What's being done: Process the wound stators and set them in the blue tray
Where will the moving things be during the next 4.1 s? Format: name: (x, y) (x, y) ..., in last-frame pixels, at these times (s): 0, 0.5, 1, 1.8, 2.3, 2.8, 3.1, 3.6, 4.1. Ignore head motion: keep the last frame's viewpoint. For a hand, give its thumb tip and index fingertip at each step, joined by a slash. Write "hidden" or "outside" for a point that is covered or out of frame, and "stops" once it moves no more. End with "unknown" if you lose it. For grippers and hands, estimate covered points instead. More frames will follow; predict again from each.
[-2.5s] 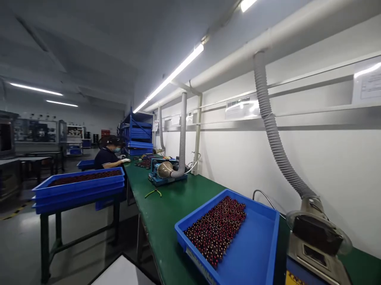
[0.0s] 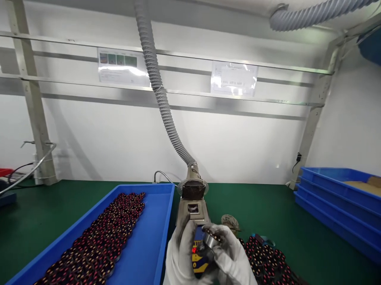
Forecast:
stator with copper-colored windings: (211, 239) (202, 252) (195, 250) (198, 243) (191, 249) (198, 244) (193, 252) (196, 244) (187, 252)
left hand: (206, 255)/(196, 226) (203, 261)/(202, 237) (189, 251)/(197, 241) (190, 251)/(190, 226) (178, 234)/(179, 230) (186, 253)/(187, 228) (189, 245)/(190, 243) (181, 247)/(182, 245) (180, 236)/(182, 233)
right hand: (216, 249)/(210, 235) (212, 260)/(207, 241) (230, 232)/(224, 229) (205, 241)/(196, 233) (198, 248)/(191, 237) (208, 237)/(193, 237) (204, 243)/(191, 239) (199, 248)/(198, 233) unknown

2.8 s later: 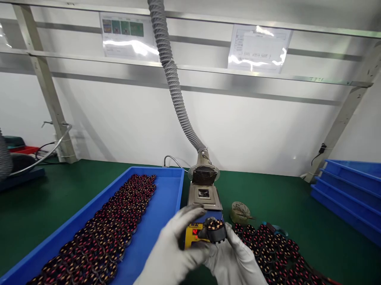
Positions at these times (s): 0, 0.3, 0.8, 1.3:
stator with copper-colored windings: (215, 230) (210, 238) (213, 230) (204, 238)
left hand: (202, 237)/(202, 212) (206, 231)/(207, 229) (198, 231)/(199, 230) (196, 220)/(197, 217)
right hand: (227, 224)/(209, 223) (223, 230)/(208, 225) (216, 234)/(212, 218) unknown

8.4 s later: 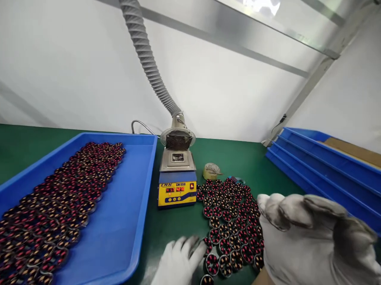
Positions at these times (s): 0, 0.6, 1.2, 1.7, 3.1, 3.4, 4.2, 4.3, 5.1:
stator with red windings: (206, 245) (195, 188) (193, 200) (191, 194) (183, 197) (186, 193) (184, 198) (187, 196) (181, 196)
left hand: (196, 266)/(205, 247) (199, 194)/(203, 191) (190, 212)/(193, 189) (177, 202)/(184, 188) (161, 188)/(162, 193) (176, 195)/(179, 190) (163, 183)/(161, 188) (146, 179)/(147, 179) (167, 184)/(175, 177)
right hand: (355, 225)/(320, 210) (221, 186)/(210, 172) (196, 214)/(195, 194) (205, 195)/(197, 175) (184, 194)/(178, 184) (183, 192)/(179, 180) (186, 191)/(173, 188) (191, 188)/(172, 190) (171, 203)/(165, 204)

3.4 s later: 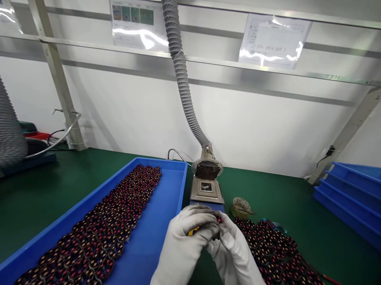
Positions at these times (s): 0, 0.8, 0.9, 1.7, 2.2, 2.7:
stator with red windings: (216, 227) (214, 233) (217, 231) (212, 230) stops
left hand: (214, 228)/(218, 224) (205, 214)/(203, 218) (193, 208)/(193, 208) (209, 216)/(214, 210) (206, 218)/(201, 211) (207, 213)/(204, 207)
right hand: (220, 227)/(214, 213) (222, 225)/(209, 220) (227, 223)/(208, 221) (207, 236)/(206, 235) (213, 238)/(215, 234) (208, 239)/(212, 235)

